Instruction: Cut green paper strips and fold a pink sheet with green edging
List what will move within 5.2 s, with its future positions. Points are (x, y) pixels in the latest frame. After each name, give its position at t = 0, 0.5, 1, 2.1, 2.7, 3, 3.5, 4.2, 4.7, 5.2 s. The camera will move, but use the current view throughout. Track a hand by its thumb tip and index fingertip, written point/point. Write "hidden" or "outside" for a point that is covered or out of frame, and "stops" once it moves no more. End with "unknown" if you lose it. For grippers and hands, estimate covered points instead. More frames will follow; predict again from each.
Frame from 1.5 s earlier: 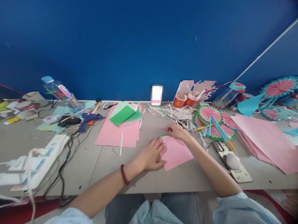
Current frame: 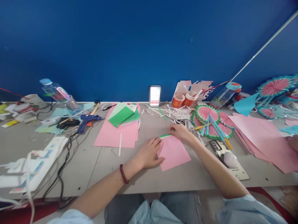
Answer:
pink paper sheet with green edging: (172, 152) (172, 152) (172, 152) (171, 152) (165, 153) (162, 155) (164, 161) (165, 162) (162, 154) (161, 156)
left hand: (165, 160)/(164, 142) (165, 159)/(163, 142) (164, 159)/(163, 142) (162, 157)/(167, 142) (154, 137)/(153, 134) (154, 137)/(154, 139) (157, 141)/(154, 148) (160, 147)/(157, 147) (155, 137)/(153, 144) (150, 135)/(149, 143)
right hand: (170, 132)/(170, 133) (170, 133)/(170, 133) (172, 132)/(173, 131) (170, 133)/(169, 134) (168, 134)/(166, 134) (164, 136)/(163, 136) (162, 140)/(162, 142) (162, 139)/(162, 141) (164, 135)/(164, 137) (163, 135)/(163, 137)

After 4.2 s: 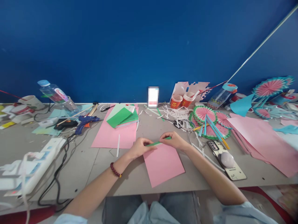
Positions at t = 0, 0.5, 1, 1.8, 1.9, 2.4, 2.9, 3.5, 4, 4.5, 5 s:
pink paper sheet with green edging: (163, 162) (160, 155) (159, 157) (156, 147) (156, 142) (155, 137) (159, 144) (160, 147) (152, 134) (157, 139) (155, 137)
left hand: (158, 148)/(155, 148) (153, 138)/(151, 145) (148, 136)/(147, 144) (140, 129)/(147, 136) (146, 133)/(145, 140) (146, 132)/(139, 140) (151, 136)/(145, 143) (153, 139)/(148, 146) (148, 133)/(149, 134) (152, 144)/(156, 138) (155, 147)/(153, 138)
right hand: (160, 140)/(161, 142) (162, 136)/(162, 138) (161, 136)/(162, 138) (165, 130)/(166, 134) (167, 128)/(167, 132) (169, 126)/(170, 130) (169, 126)/(166, 130) (166, 131)/(166, 134) (163, 135)/(158, 131) (164, 137)/(156, 135) (166, 130)/(161, 128)

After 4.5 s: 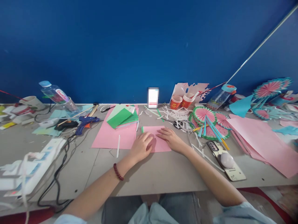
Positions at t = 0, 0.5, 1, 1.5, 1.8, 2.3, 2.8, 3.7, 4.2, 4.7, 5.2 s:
narrow pale green paper strip: (152, 111) (152, 111) (152, 111) (151, 112) (151, 112) (151, 124) (154, 145) (149, 147) (152, 144) (157, 143) (156, 140)
thin roll of double-sided tape: hidden hidden hidden hidden hidden hidden hidden (172, 124) (158, 134) (160, 132) (161, 135)
left hand: (152, 145)/(156, 138) (155, 148)/(153, 138) (153, 146)/(153, 139) (153, 146)/(153, 139) (153, 145)/(153, 139) (151, 139)/(149, 128) (154, 144)/(156, 145) (150, 147)/(154, 146) (150, 146)/(154, 145) (155, 152)/(159, 152) (152, 147)/(156, 146)
right hand: (164, 137)/(156, 136) (166, 130)/(161, 128) (160, 115)/(160, 116) (160, 115)/(160, 116) (160, 116)/(159, 116) (158, 121)/(155, 122) (159, 147)/(155, 145) (173, 128)/(172, 130) (157, 143)/(158, 144) (161, 139)/(159, 136) (159, 139)/(164, 132)

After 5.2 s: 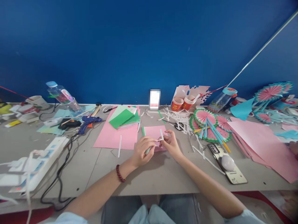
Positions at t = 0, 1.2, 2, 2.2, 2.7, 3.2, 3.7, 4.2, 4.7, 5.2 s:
narrow pale green paper strip: (157, 141) (151, 132) (147, 133) (148, 133) (151, 133) (154, 136) (155, 137) stops
thin roll of double-sided tape: (162, 136) (163, 136) (159, 145) (158, 144) (160, 142) (160, 144) stops
left hand: (153, 147)/(157, 147) (151, 129)/(147, 135) (148, 131)/(147, 129) (149, 131)/(147, 128) (150, 131)/(150, 133) (154, 136)/(155, 135) (155, 138)/(157, 137) stops
right hand: (160, 140)/(165, 134) (167, 134)/(167, 132) (154, 141)/(156, 142) (156, 138)/(158, 140) (159, 137)/(160, 138) stops

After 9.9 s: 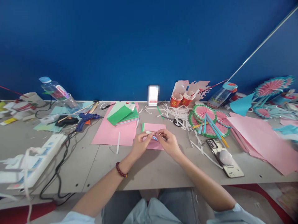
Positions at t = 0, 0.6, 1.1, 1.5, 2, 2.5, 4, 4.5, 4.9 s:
left hand: (154, 134)/(156, 135) (152, 133)/(155, 133) (153, 132)/(155, 135) (153, 133)/(155, 134) (147, 130)/(155, 135) (152, 133)/(155, 135) stops

